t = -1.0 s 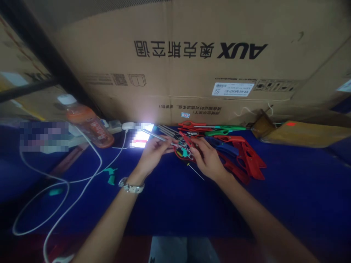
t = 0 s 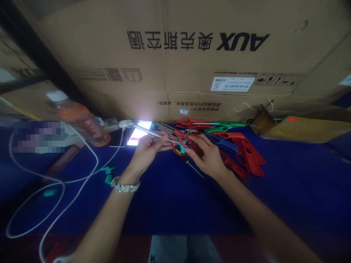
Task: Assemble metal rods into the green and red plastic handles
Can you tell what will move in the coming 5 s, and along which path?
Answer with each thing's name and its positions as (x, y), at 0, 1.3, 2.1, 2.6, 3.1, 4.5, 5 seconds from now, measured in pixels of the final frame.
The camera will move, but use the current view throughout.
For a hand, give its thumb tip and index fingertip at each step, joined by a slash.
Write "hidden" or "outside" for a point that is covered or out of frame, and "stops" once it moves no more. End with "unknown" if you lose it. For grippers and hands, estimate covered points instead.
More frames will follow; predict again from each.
red plastic handle cover: (186, 141) (188, 144) (189, 145) (190, 146) (191, 144) (174, 170) (181, 173)
metal rod with wires: (150, 132) (154, 132) (147, 130) (148, 132) (148, 133) (142, 132) (140, 126)
green plastic trigger: (182, 149) hidden hidden hidden hidden (172, 142) (178, 143)
left hand: (170, 136)/(168, 134) (171, 134)/(175, 133) (168, 135)/(165, 133) (169, 138)/(166, 130) (169, 138)/(167, 133) (161, 133)/(157, 133) (162, 127)/(158, 125)
right hand: (186, 149)/(186, 138) (183, 148)/(185, 137) (182, 149)/(185, 138) (183, 149)/(186, 138) (185, 148)/(187, 136) (173, 165)/(173, 155) (190, 149)/(188, 141)

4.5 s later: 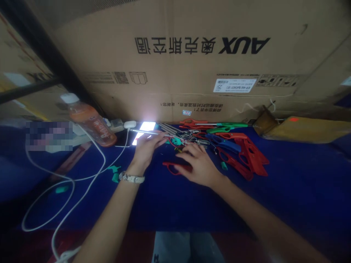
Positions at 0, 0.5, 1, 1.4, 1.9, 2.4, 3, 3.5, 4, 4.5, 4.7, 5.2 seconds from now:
red plastic handle cover: (178, 169) (185, 172) (185, 172) (185, 172) (185, 172) (185, 172) (185, 172) (185, 172) (185, 172) (180, 173) (176, 172) (181, 174)
red plastic handle half: (184, 145) (193, 147) (195, 146) (194, 148) (193, 147) (194, 145) (217, 135) (208, 135) (192, 125) stops
metal rod with wires: (148, 132) (146, 127) (163, 123) (170, 121) (162, 117) (158, 106) (173, 115) (161, 122) (170, 127) stops
green plastic trigger: (177, 142) (182, 143) (187, 141) (190, 143) (184, 143) (183, 127) hidden hidden hidden hidden hidden hidden
left hand: (166, 133)/(162, 133) (167, 127)/(163, 125) (176, 119)/(173, 121) (177, 114)/(180, 119) (166, 112)/(169, 115) (158, 96)/(158, 96) (176, 105)/(176, 107) (174, 122)/(170, 121) (169, 129)/(172, 130) (168, 174)/(171, 171) (167, 180)/(171, 175) (173, 175)/(179, 170)
right hand: (178, 164)/(177, 155) (193, 148)/(191, 141) (195, 148)/(192, 143) (194, 150)/(192, 144) (194, 149)/(193, 145) (195, 148)/(195, 144) (214, 135)/(215, 134) (207, 137)/(207, 133) (198, 128)/(198, 121) (182, 174)/(182, 165) (180, 175)/(181, 168) (186, 174)/(185, 168)

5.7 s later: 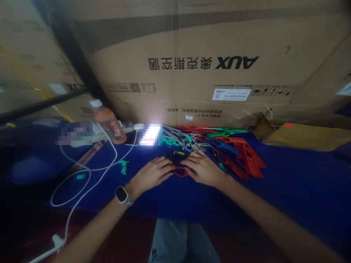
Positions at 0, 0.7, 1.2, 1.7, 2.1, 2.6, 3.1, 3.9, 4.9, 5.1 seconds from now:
red plastic handle cover: (184, 172) (177, 167) (191, 126) (189, 129) (193, 129) stops
small green plastic cap: (81, 176) (81, 176) (81, 176) (81, 176) (81, 176) (81, 179) (81, 174) (163, 145) hidden hidden
green plastic trigger: (124, 167) (124, 167) (124, 167) (124, 167) (124, 167) (115, 167) (116, 168) (170, 144) hidden hidden
left hand: (173, 175)/(176, 170) (169, 167)/(172, 165) (183, 124)/(183, 126) (180, 130)/(181, 131) (133, 172)/(135, 168) (76, 185)/(78, 179) (80, 180)/(82, 173) (166, 154)/(168, 151) (172, 149)/(173, 143) (170, 146)/(172, 142)
right hand: (186, 169)/(180, 167) (180, 166)/(181, 167) (199, 128)/(198, 125) (193, 132)/(190, 129) (142, 167)/(142, 164) (111, 174)/(116, 163) (111, 171)/(116, 167) (170, 145)/(172, 146) (181, 138)/(183, 142) (188, 142)/(190, 148)

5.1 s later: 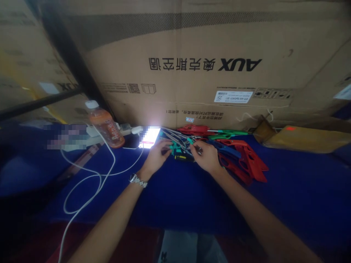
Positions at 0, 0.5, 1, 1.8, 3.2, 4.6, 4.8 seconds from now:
red plastic handle half: hidden hidden hidden hidden (190, 143) (180, 145) (180, 144)
metal rod with wires: hidden hidden hidden hidden (173, 132) (167, 113) (161, 118)
left hand: (172, 149)/(173, 145) (180, 139)/(182, 139) (174, 161)/(172, 158) (178, 146)/(176, 148) (176, 131)/(177, 138) (169, 133)/(171, 136) (167, 133)/(170, 135)
right hand: (191, 145)/(192, 151) (197, 144)/(198, 150) (185, 163)/(186, 156) (192, 148)/(191, 148) (188, 145)/(192, 144) (178, 118)/(180, 122) (173, 122)/(175, 126)

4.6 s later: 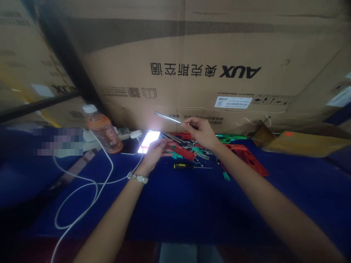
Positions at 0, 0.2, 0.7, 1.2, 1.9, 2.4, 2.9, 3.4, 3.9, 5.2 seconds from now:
red plastic handle half: (181, 150) (181, 149) (177, 145) (178, 146) (184, 148) (183, 148) (190, 136) (185, 133) (167, 136) (178, 149)
metal rod with wires: (168, 118) (163, 123) (159, 136) (160, 138) (175, 131) (180, 120) (186, 122) (180, 122) (176, 120) (154, 136)
left hand: (169, 139)/(171, 141) (168, 138)/(171, 140) (169, 135)/(171, 140) (170, 136)/(171, 140) (171, 139)/(171, 141) (170, 139)/(168, 142) (181, 136)/(183, 133) (178, 130)/(179, 130) (177, 140)/(175, 141) (171, 138)/(172, 148)
right hand: (180, 124)/(182, 128) (175, 127)/(177, 132) (172, 139)/(171, 140) (180, 144)/(176, 141) (190, 139)/(188, 141) (195, 126)/(191, 129) (198, 130)/(195, 133) (194, 129)/(191, 133) (188, 132)/(186, 135) (178, 149)/(176, 145)

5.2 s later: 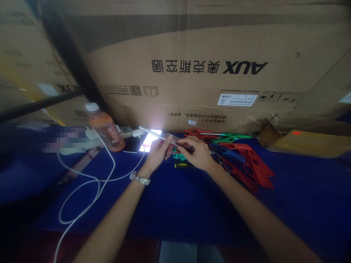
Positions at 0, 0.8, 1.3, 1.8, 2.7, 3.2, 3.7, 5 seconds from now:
red plastic handle half: (180, 148) (180, 146) (180, 148) (180, 150) (181, 156) (182, 163) (180, 168) (174, 168)
metal rod with wires: (156, 134) (151, 135) (156, 139) (162, 136) (163, 138) (168, 135) (172, 135) (165, 132)
left hand: (173, 136)/(174, 147) (166, 134)/(171, 140) (176, 138)/(176, 147) (178, 138)/(174, 143) (180, 140)/(178, 147) (179, 142)/(179, 149) (183, 148)/(184, 154) (182, 141)/(181, 147)
right hand: (180, 147)/(177, 143) (190, 147)/(190, 147) (187, 147)/(186, 148) (187, 147)/(186, 146) (184, 147)/(183, 146) (183, 153)/(178, 147) (183, 156)/(184, 147) (182, 151)/(183, 152)

